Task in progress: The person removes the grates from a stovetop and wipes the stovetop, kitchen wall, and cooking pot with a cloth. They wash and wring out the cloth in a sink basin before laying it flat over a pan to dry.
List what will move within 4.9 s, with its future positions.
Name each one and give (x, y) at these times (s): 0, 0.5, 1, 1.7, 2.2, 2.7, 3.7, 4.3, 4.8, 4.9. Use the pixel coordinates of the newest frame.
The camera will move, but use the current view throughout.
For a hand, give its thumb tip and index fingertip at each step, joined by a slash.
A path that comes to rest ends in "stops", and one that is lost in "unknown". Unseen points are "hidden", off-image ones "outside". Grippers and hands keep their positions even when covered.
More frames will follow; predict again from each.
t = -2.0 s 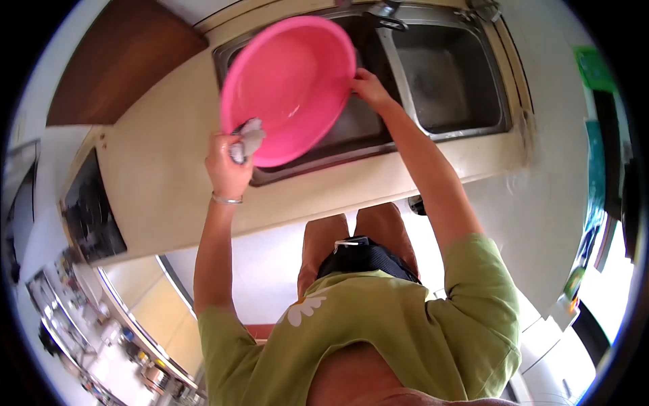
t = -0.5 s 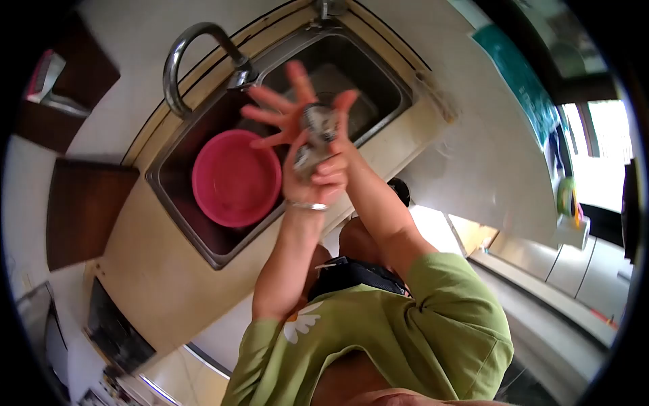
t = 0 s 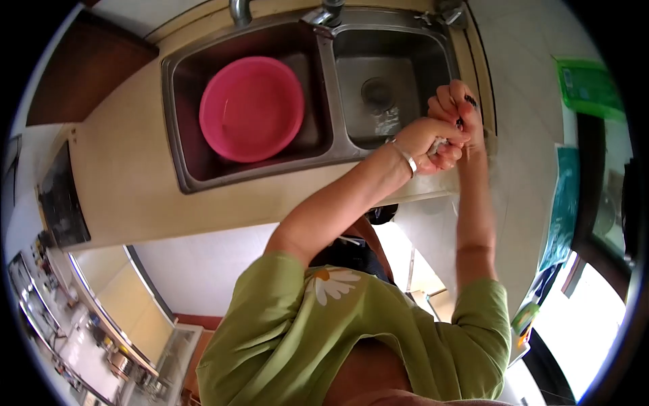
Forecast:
thin beige cloth: (440, 144) hidden hidden (409, 90) (354, 160) (397, 304) (415, 374) (460, 350) (485, 347) (491, 344)
silver mesh dishcloth: hidden hidden hidden (390, 94) (395, 198) (388, 298) hidden hidden hidden hidden
left hand: (463, 135)/(456, 130) (422, 109)/(418, 108) (410, 110)/(404, 106) (404, 77)/(399, 80) (330, 132)/(350, 121) (404, 297)/(430, 261) (424, 374)/(427, 369) (478, 344)/(479, 341) (495, 335)/(500, 334) (495, 340)/(498, 337)
right hand: (474, 107)/(466, 112) (401, 68)/(416, 84) (408, 73)/(409, 82) (429, 88)/(420, 80) (366, 181)/(364, 159) (407, 322)/(415, 308) (421, 382)/(422, 380) (460, 363)/(458, 360) (490, 346)/(488, 344) (497, 344)/(496, 341)

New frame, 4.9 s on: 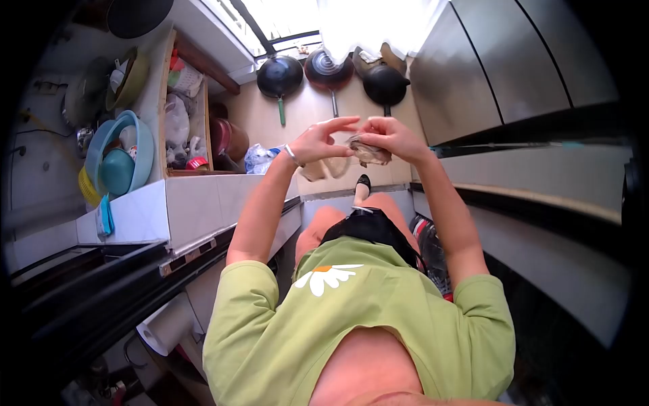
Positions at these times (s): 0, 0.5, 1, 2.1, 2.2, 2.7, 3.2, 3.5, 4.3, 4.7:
thin beige cloth: (369, 152) (315, 94) (278, 74) (289, 65) (294, 74) (278, 78) (284, 96) (270, 90) (259, 65) (280, 78)
silver mesh dishcloth: hidden (309, 110) (227, 96) hidden hidden (254, 102) (267, 111) (243, 119) (236, 87) (270, 97)
left hand: (347, 153)/(353, 127) (294, 72)/(309, 70) (212, 82)/(218, 82) (265, 54)/(261, 51) (273, 63)/(270, 63) (244, 84)/(243, 89) (246, 109)/(245, 109) (239, 104)/(238, 103) (245, 82)/(244, 78) (278, 93)/(278, 91)
right hand: (362, 136)/(361, 138) (327, 69)/(320, 90) (286, 40)/(292, 33) (264, 42)/(268, 42) (286, 40)/(287, 36) (275, 21)/(275, 19) (272, 51)/(277, 48) (269, 54)/(269, 51) (268, 41)/(267, 41) (297, 70)/(290, 68)

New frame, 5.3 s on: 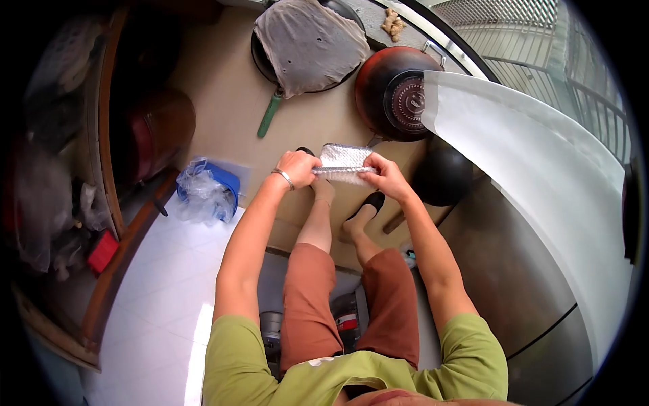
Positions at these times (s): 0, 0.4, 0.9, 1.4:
silver mesh dishcloth: (345, 164) (397, 112) (393, 102) (413, 97)
left hand: (314, 174)/(317, 167) (390, 87)/(398, 74) (410, 105)/(423, 89) (431, 85)/(440, 78)
right hand: (363, 175)/(366, 171) (420, 146)/(428, 143) (388, 142)/(400, 126) (404, 135)/(418, 121)

